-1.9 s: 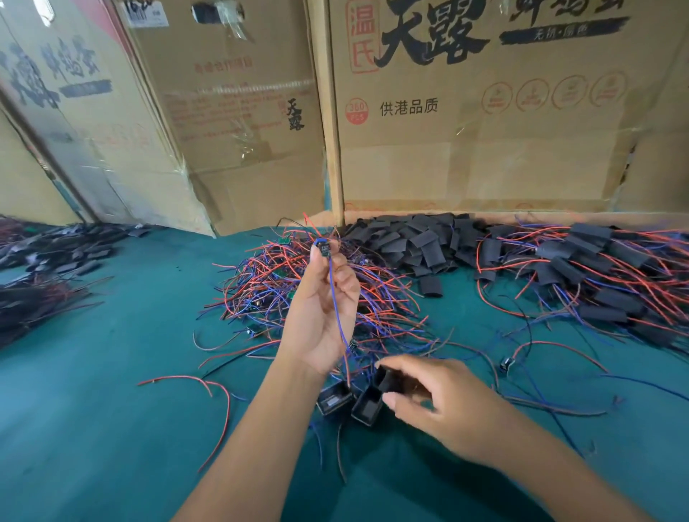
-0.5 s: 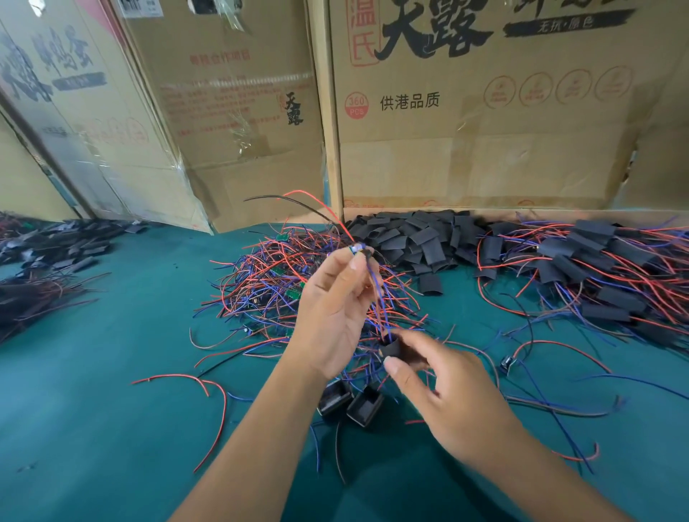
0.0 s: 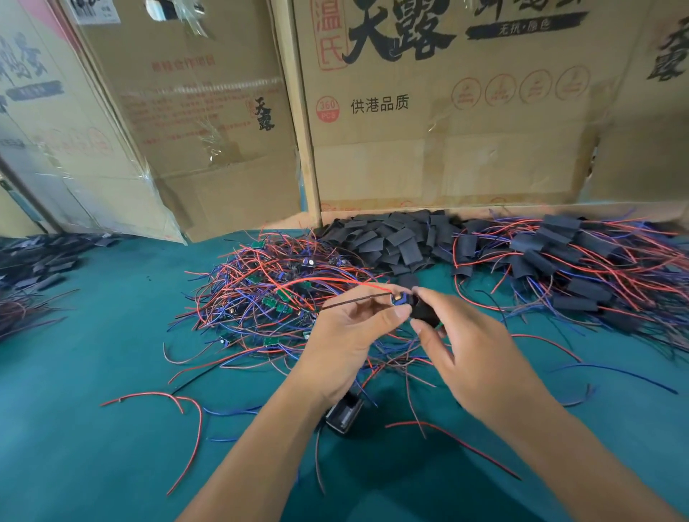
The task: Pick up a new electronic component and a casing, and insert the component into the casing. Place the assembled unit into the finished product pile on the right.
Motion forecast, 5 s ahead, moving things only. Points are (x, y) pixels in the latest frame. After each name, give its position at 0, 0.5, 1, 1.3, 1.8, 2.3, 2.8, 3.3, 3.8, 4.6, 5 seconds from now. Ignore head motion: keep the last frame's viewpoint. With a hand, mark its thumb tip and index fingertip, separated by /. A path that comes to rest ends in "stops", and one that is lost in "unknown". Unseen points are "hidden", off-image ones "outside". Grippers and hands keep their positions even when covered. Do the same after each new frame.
small circuit board with colored wires: (402, 300) (408, 305) (405, 308) (404, 311) (401, 318) (410, 320) (520, 193) hidden hidden hidden hidden
black sleeve casing: (424, 311) (420, 313) (419, 313) (419, 314) (415, 322) (424, 326) (533, 192) hidden hidden hidden hidden
left hand: (404, 311)/(404, 297) (404, 309)/(402, 305) (404, 313)/(401, 312) (403, 316)/(399, 311) (408, 321)/(399, 323) (410, 318)/(409, 322) (393, 318)/(391, 332) (386, 322)/(377, 335) (385, 319)/(375, 334) (272, 286)/(284, 287) (327, 276)/(328, 301)
right hand: (415, 322)/(411, 289) (419, 337)/(415, 300) (421, 333)/(414, 299) (421, 330)/(413, 297) (412, 339)/(406, 302) (417, 336)/(412, 322) (529, 198)/(534, 187) (405, 278)/(414, 265) (411, 278)/(412, 264) (321, 303)/(331, 310) (342, 285)/(346, 290)

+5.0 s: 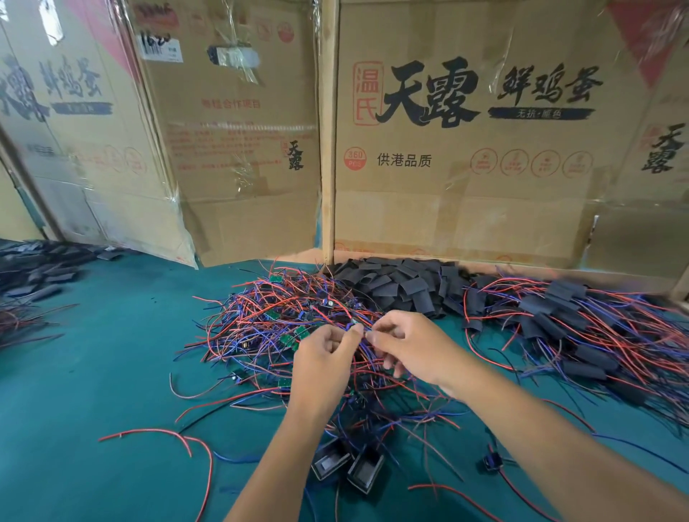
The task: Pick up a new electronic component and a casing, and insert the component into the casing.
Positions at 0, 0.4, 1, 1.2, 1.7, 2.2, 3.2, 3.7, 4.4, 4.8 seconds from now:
small circuit board with colored wires: (360, 333) (356, 329) (346, 321) (342, 324) (351, 324) (351, 327) (381, 343) (403, 361) (339, 316) (337, 316)
black sleeve casing: hidden hidden hidden hidden hidden hidden hidden (421, 407) (436, 394) (421, 406)
left hand: (354, 322)/(351, 347) (354, 334)/(356, 344) (345, 317)/(361, 325) (339, 314)/(356, 330) (350, 316)/(364, 337) (352, 318)/(364, 338) (383, 325)/(401, 348) (400, 342)/(422, 370) (336, 303)/(347, 316) (332, 303)/(338, 321)
right hand: (367, 331)/(370, 337) (366, 330)/(368, 340) (354, 308)/(343, 314) (369, 270)/(362, 274) (364, 285)/(370, 288) (374, 280)/(371, 274) (407, 368)/(393, 364) (412, 387)/(395, 398) (436, 406)/(422, 387) (423, 421)/(406, 392)

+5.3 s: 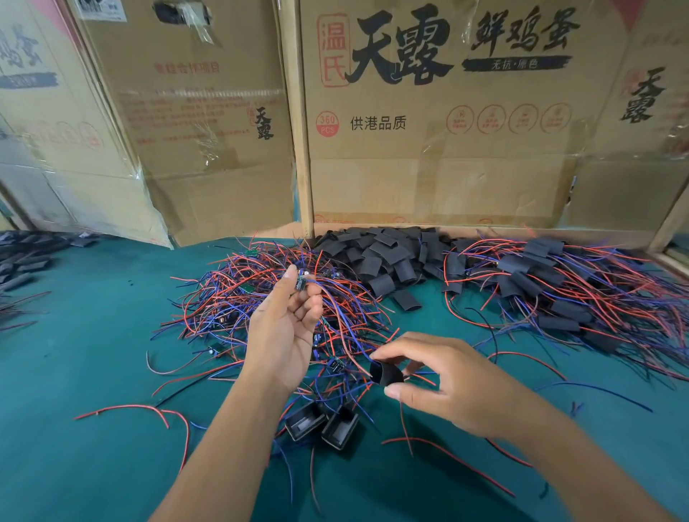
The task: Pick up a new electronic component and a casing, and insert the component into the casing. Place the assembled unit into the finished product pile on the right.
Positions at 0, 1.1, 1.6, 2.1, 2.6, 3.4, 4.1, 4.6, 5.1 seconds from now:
small circuit board with colored wires: (300, 282) (365, 306) (394, 324) (399, 328) (394, 326) (386, 325) (391, 324) (403, 331) (527, 216)
black sleeve casing: (385, 373) (410, 332) (411, 332) (410, 334) (411, 330) (396, 329) (394, 325) (406, 332) (532, 219)
left hand: (296, 268)/(303, 287) (364, 294)/(368, 316) (389, 302)/(394, 346) (398, 309)/(402, 358) (388, 325)/(386, 339) (385, 323)/(396, 332) (398, 322)/(388, 337) (405, 329)/(393, 331) (356, 301)/(371, 317)
right hand: (386, 385)/(370, 358) (398, 342)/(400, 321) (404, 345)/(404, 316) (403, 345)/(400, 321) (402, 343)/(402, 316) (415, 345)/(395, 318) (420, 330)/(422, 341) (408, 329)/(411, 334) (542, 217)/(546, 233)

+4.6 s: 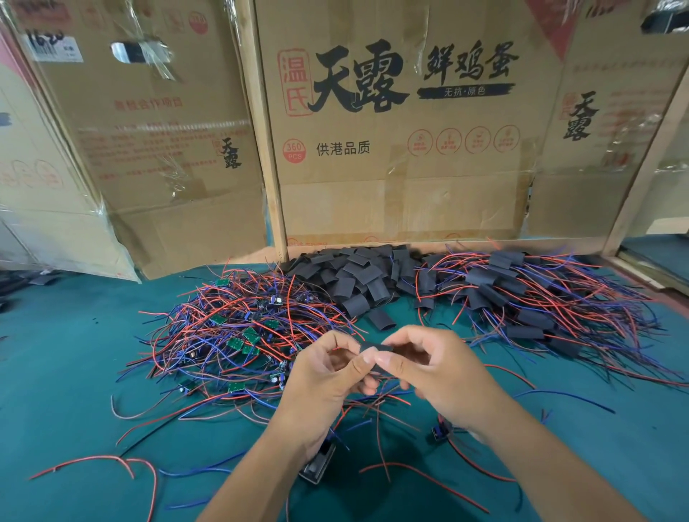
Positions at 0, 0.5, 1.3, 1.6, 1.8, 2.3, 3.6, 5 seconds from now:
small circuit board with colored wires: (372, 355) (487, 232) hidden hidden hidden hidden hidden hidden
black sleeve casing: (376, 356) (491, 235) hidden hidden hidden hidden hidden hidden
small circuit board with colored wires: hidden hidden hidden hidden hidden (275, 301) (240, 324) (276, 317)
left hand: (374, 353)/(364, 355) (326, 327)/(342, 343) (219, 341)/(228, 337) (223, 343)/(232, 339) (222, 342)/(231, 338) (270, 311)/(274, 305) (217, 309)/(241, 299) (267, 310)/(276, 301)
right hand: (376, 353)/(380, 358) (500, 233)/(505, 248) (296, 356)/(296, 358) (282, 373)/(280, 365) (268, 364)/(272, 353) (276, 293)/(284, 299) (334, 288)/(357, 297) (377, 386)/(390, 360)

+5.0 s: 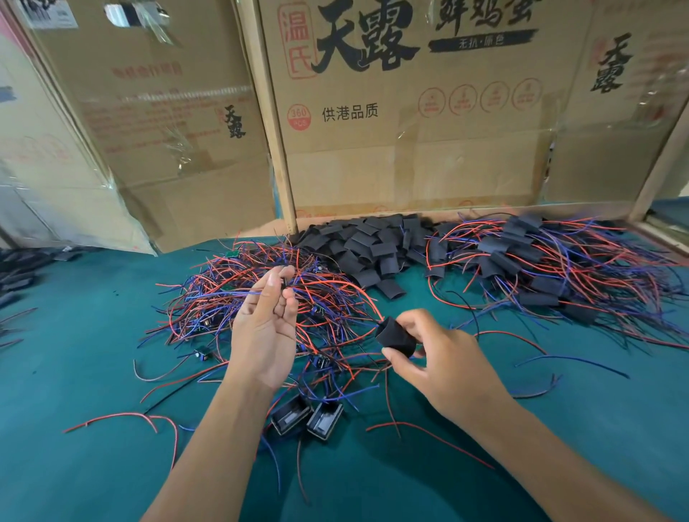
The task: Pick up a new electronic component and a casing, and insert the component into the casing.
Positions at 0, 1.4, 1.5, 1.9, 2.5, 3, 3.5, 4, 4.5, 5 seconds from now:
small circuit board with colored wires: (283, 284) (307, 296) (306, 298) (310, 301) (377, 319) (379, 317) (378, 318) (381, 317) (374, 319) (371, 320)
black sleeve casing: (396, 337) (407, 328) (406, 330) (397, 337) (397, 332) (398, 330) (398, 331) (397, 330) (395, 328) (390, 333)
left hand: (273, 276)/(283, 269) (305, 286)/(316, 281) (302, 284)/(317, 282) (303, 282)/(323, 283) (371, 308)/(381, 290) (373, 308)/(387, 290) (370, 307)/(381, 295) (375, 309)/(387, 295) (370, 305)/(387, 302) (367, 302)/(385, 305)
right hand: (384, 350)/(396, 325) (394, 335)/(407, 308) (393, 338)/(404, 309) (388, 350)/(394, 322) (389, 346)/(394, 316) (390, 344)/(396, 316) (390, 345)/(397, 314) (390, 347)/(397, 312) (388, 341)/(395, 309) (385, 350)/(391, 305)

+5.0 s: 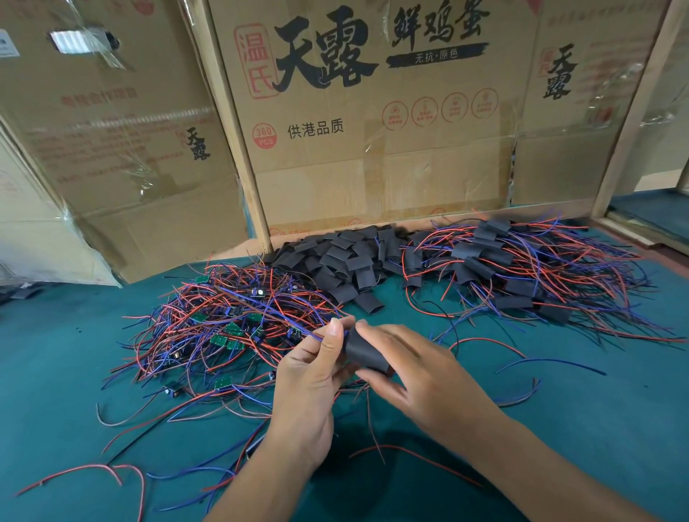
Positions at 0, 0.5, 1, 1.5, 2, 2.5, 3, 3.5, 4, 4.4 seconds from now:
small circuit board with colored wires: (344, 341) (344, 342) (352, 335) (353, 336) (355, 338) (363, 338) (365, 342) (363, 343) (368, 340) (367, 346)
black sleeve casing: (366, 352) (364, 350) (376, 339) (377, 339) (380, 345) (384, 347) stops
left hand: (339, 323)/(359, 323) (339, 322)/(358, 325) (345, 324)/(367, 318) (348, 334)/(350, 336) (352, 336)/(348, 341) (357, 336)/(354, 332) (363, 349)/(361, 342) (366, 354)/(364, 344) (361, 348)/(363, 344) (364, 342)/(367, 351)
right hand: (362, 371)/(365, 324) (362, 368)/(365, 327) (376, 347)/(376, 319) (375, 352)/(375, 321) (372, 362)/(367, 320) (370, 360)/(366, 328) (370, 364)/(364, 327) (371, 363)/(361, 319) (371, 360)/(365, 315) (377, 366)/(375, 330)

